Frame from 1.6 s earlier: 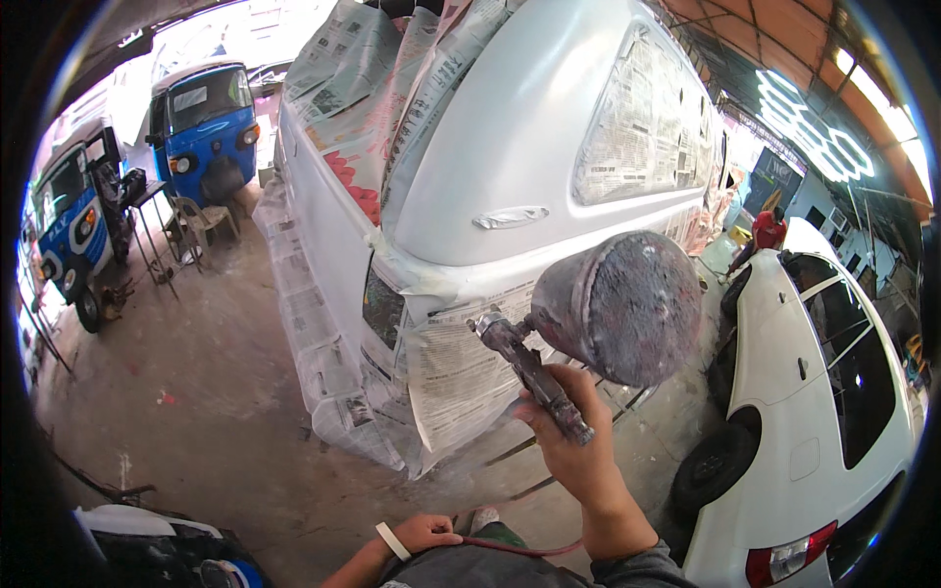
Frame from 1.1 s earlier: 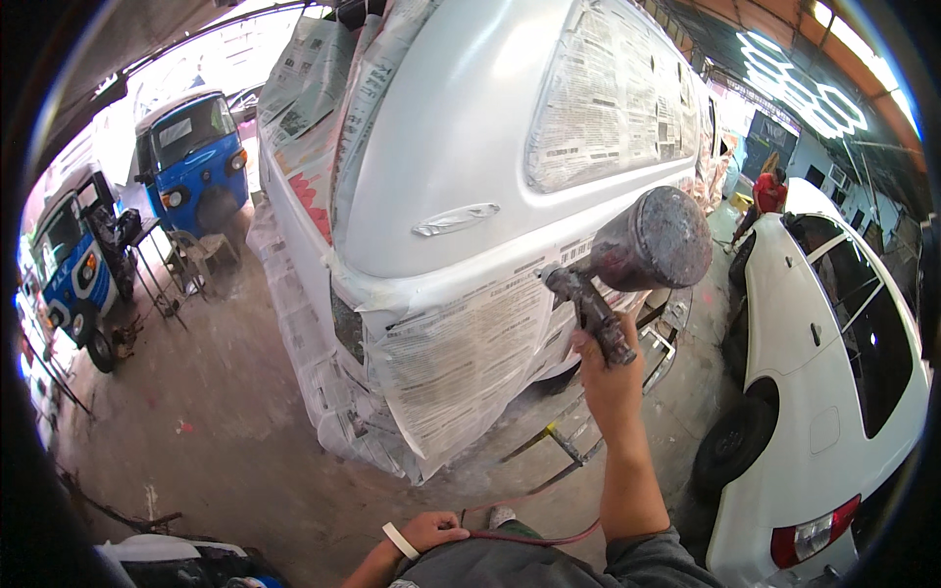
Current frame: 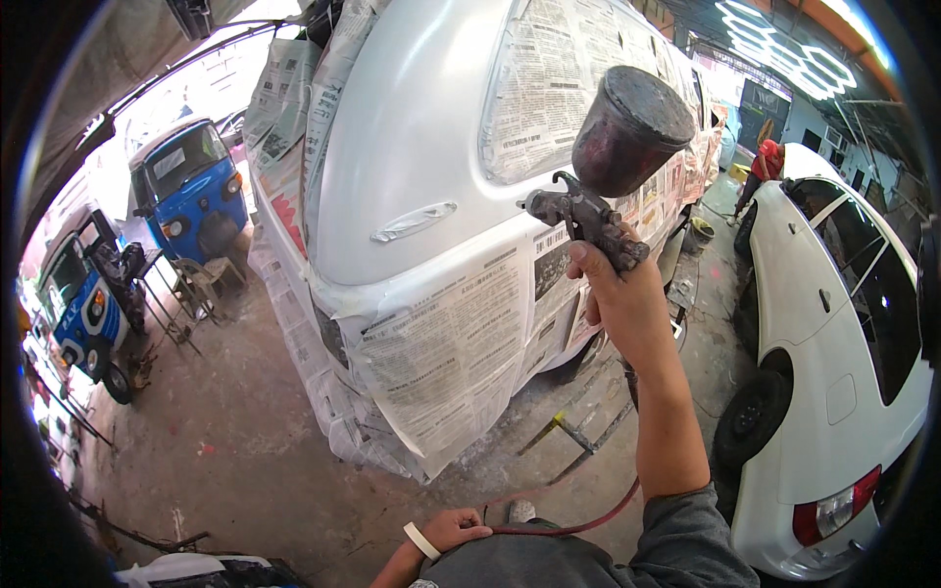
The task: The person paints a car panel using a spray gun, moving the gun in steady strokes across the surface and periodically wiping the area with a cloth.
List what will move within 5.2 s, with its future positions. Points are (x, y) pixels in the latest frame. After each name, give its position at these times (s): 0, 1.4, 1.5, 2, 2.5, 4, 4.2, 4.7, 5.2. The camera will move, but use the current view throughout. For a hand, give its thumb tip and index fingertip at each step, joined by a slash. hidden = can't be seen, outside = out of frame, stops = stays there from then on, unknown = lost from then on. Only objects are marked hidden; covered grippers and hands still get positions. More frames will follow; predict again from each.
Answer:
paint spray gun with cup: (609, 172) (610, 162) (622, 166) (673, 165) (647, 220) (630, 201) (631, 201) (634, 238) (511, 380)
red air hose: (581, 526) (636, 496) (643, 491) (652, 472) (640, 482) (663, 313) (664, 312) (633, 347) hidden
left hand: (489, 530)/(481, 533) (505, 525)/(496, 526) (505, 525)/(496, 525) (507, 525)/(497, 525) (510, 512)/(501, 514) (552, 217)/(542, 180) (556, 215)/(543, 183) (569, 297)/(572, 291) (524, 468)/(515, 450)
right hand: (571, 246)/(583, 256) (596, 206)/(592, 231) (606, 206)/(605, 230) (648, 199)/(646, 220) (632, 277)/(622, 266) (626, 240)/(609, 238) (627, 240)/(610, 237) (631, 280)/(603, 279) (529, 451)/(488, 431)

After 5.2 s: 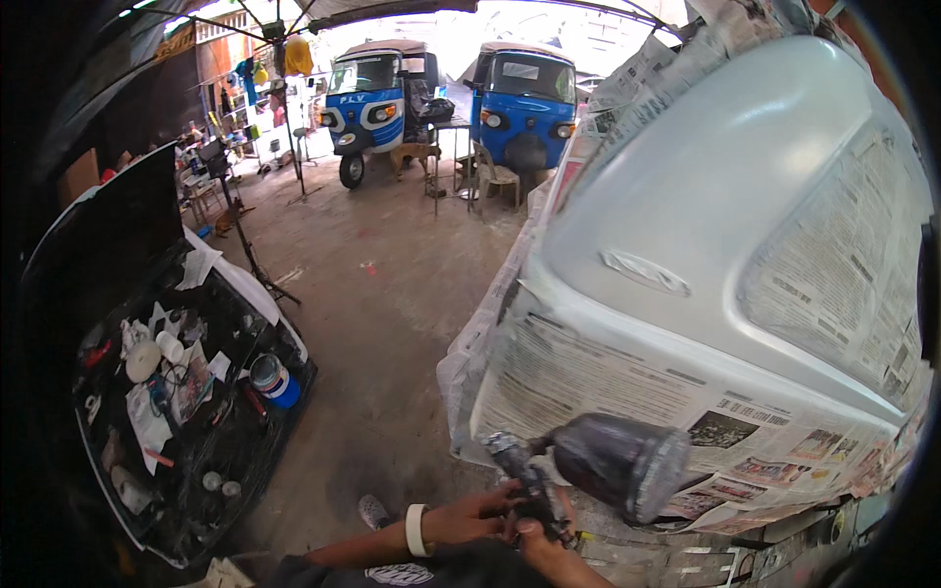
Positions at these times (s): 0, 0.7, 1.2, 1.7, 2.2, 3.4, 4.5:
paint spray gun with cup: (585, 467) (377, 369) (435, 329) (413, 329) (455, 219) (433, 71) (539, 124)
red air hose: hidden hidden hidden (359, 389) (369, 346) (327, 425) (309, 317)
left hand: (505, 526)/(522, 511) (343, 435)/(344, 440) (382, 386)/(386, 392) (362, 354)/(367, 373) (366, 313)/(363, 328) (374, 396)/(396, 414) (389, 307)/(383, 321)
right hand: (520, 520)/(525, 476) (316, 399)/(341, 390) (361, 330)/(402, 333) (396, 293)/(422, 332) (436, 228)/(439, 255) (425, 132)/(430, 135) (478, 150)/(476, 152)

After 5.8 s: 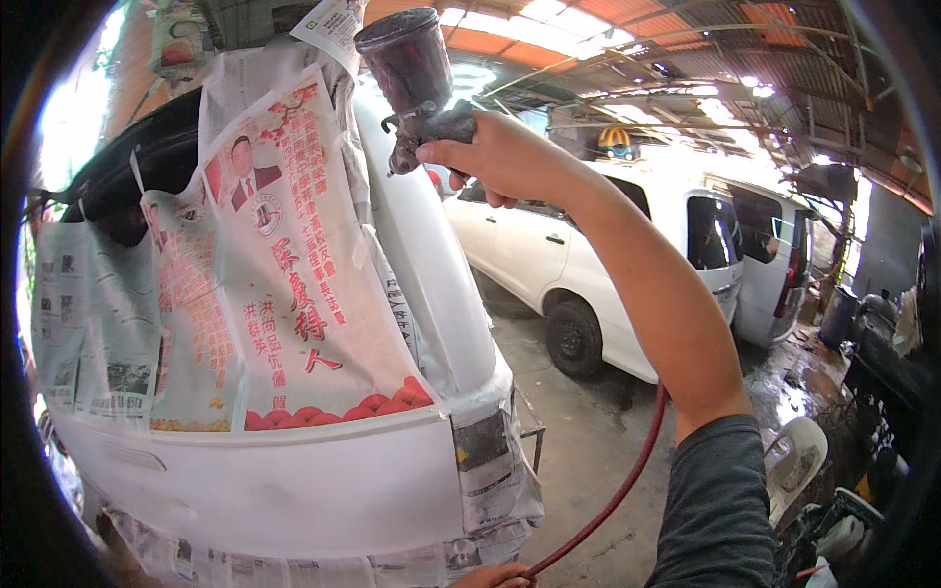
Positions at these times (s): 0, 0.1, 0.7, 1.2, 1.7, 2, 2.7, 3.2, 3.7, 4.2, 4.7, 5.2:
paint spray gun with cup: (412, 88) (414, 89) (420, 33) (408, 30) (418, 17) (417, 15) (427, 23) (459, 149) (514, 133) (583, 307) (560, 506) (359, 551)
red air hose: (625, 488) (631, 476) (586, 412) (561, 398) (540, 372) (515, 341) (568, 371) (690, 456) (702, 443) (702, 519) outside outside
left hand: (527, 581)/(531, 581) (536, 579)/(539, 578) (549, 553)/(550, 545) (525, 539)/(526, 533) (517, 534)/(517, 529) (508, 531)/(508, 526) (519, 546)/(519, 540) (590, 575)/(588, 569) (600, 583)/(597, 578) outside/(584, 587) outside outside
right hand: (423, 154)/(452, 170) (427, 152)/(455, 167) (408, 75)/(415, 80) (397, 70)/(403, 79) (386, 41)/(390, 55) (382, 37)/(385, 53) (408, 57)/(416, 68) (510, 224)/(529, 220) (537, 224)/(542, 208) (613, 397)/(600, 359) (545, 573)/(547, 543) outside/(355, 586)

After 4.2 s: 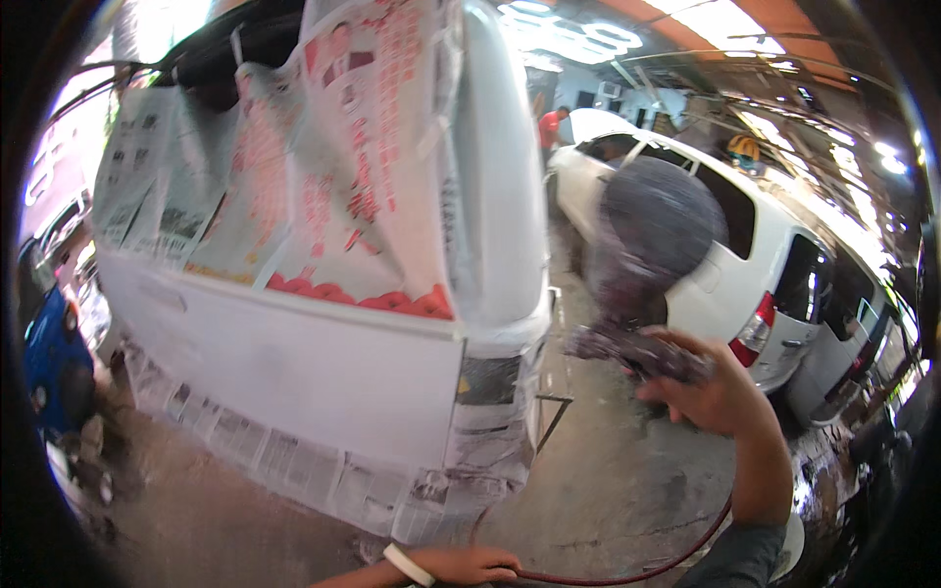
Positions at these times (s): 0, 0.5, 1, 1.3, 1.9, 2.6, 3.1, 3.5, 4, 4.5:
paint spray gun with cup: (641, 279) (528, 483) (316, 437) (288, 431) (303, 445) (268, 460) (229, 419) (239, 468) (248, 496) outside
red air hose: (654, 570) outside outside outside outside outside outside outside (364, 581) hidden
left hand: (510, 579)/(513, 575) outside/(414, 587) outside outside (317, 584)/(327, 585) (235, 523)/(237, 522) (248, 526)/(249, 529) (240, 524)/(242, 527) (237, 524)/(239, 528) (231, 549)/(233, 547)
right hand: (632, 392)/(638, 346) (476, 542)/(496, 513) (274, 471)/(300, 469) (250, 471)/(276, 471) (252, 478)/(276, 476) (238, 466)/(261, 474) (209, 437)/(228, 449) (228, 462)/(247, 475) (212, 495)/(230, 492) outside

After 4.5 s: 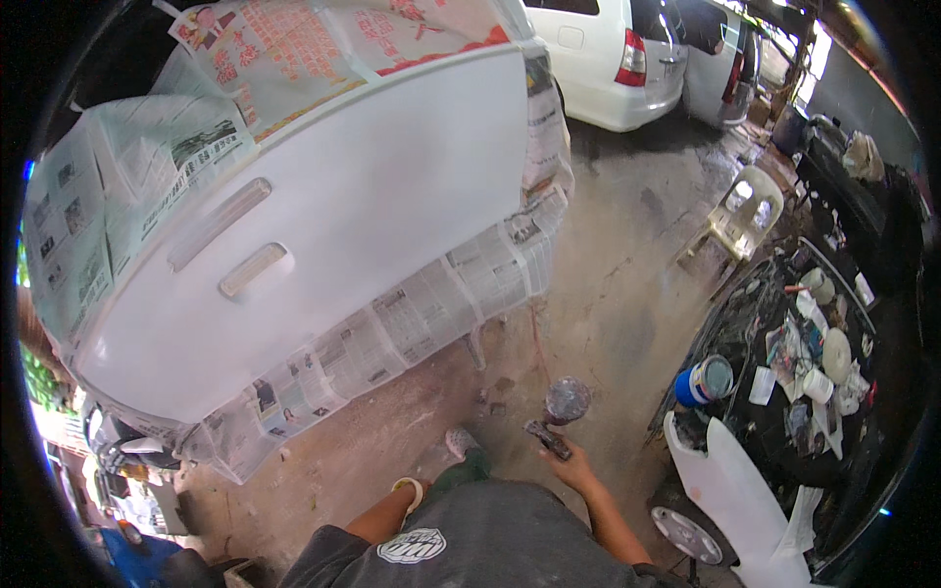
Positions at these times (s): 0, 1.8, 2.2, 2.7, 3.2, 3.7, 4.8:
paint spray gun with cup: (560, 412) (533, 430) (426, 335) (409, 305) (338, 368) (377, 367) (292, 430)
red air hose: hidden (569, 516) (476, 469) (407, 457) (417, 452) (447, 425) (387, 473)
left hand: (430, 493)/(428, 493) (457, 503)/(458, 495) (401, 526)/(404, 523) (350, 551)/(354, 549) (372, 545)/(374, 541) (382, 548)/(385, 543) (340, 560)/(343, 556)
right hand: (541, 451)/(548, 435) (516, 474)/(522, 464) (401, 380)/(414, 374) (378, 343)/(398, 339) (329, 403)/(339, 390) (366, 392)/(375, 382) (304, 446)/(296, 428)

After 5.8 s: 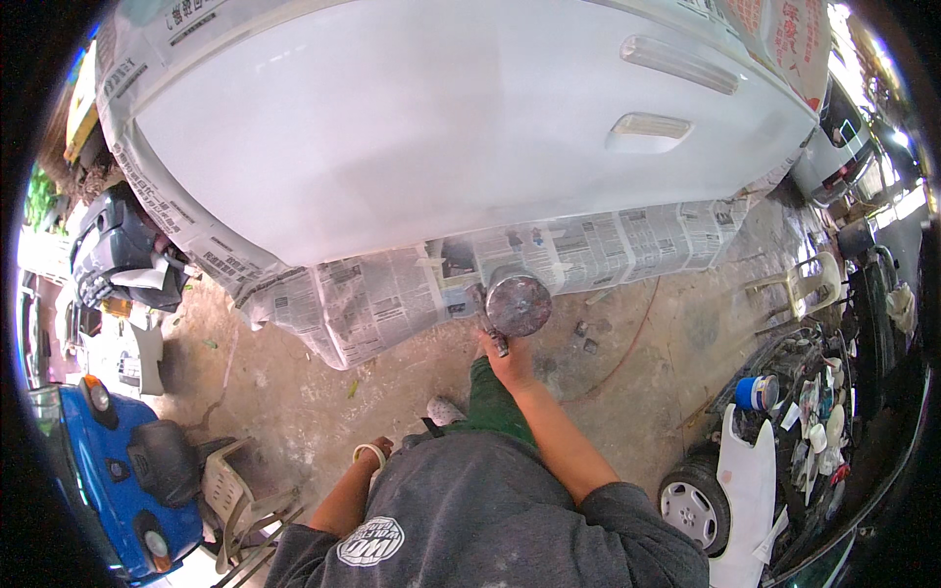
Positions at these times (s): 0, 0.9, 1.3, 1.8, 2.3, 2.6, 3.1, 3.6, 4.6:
paint spray gun with cup: (510, 307) (629, 265) (591, 261) (575, 262) (634, 256) (575, 274) (641, 272) (700, 404) (768, 415)
red air hose: (591, 391) (565, 392) (609, 382) (609, 384) (561, 391) (598, 394) (564, 402) (620, 468) (711, 450)
left hand: (390, 448)/(393, 446) (392, 443)/(396, 440) (397, 444)/(399, 440) (398, 443)/(400, 438) (398, 443)/(401, 438) (397, 442)/(399, 436) (397, 454)/(397, 451) (430, 441)/(425, 435) (730, 434)/(728, 415)
right hand: (478, 334)/(489, 322) (580, 286)/(592, 284) (543, 293)/(561, 284) (530, 302)/(541, 295) (583, 279)/(587, 282) (530, 310)/(537, 306) (592, 295)/(592, 298) (661, 417)/(666, 407) (746, 431)/(754, 410)

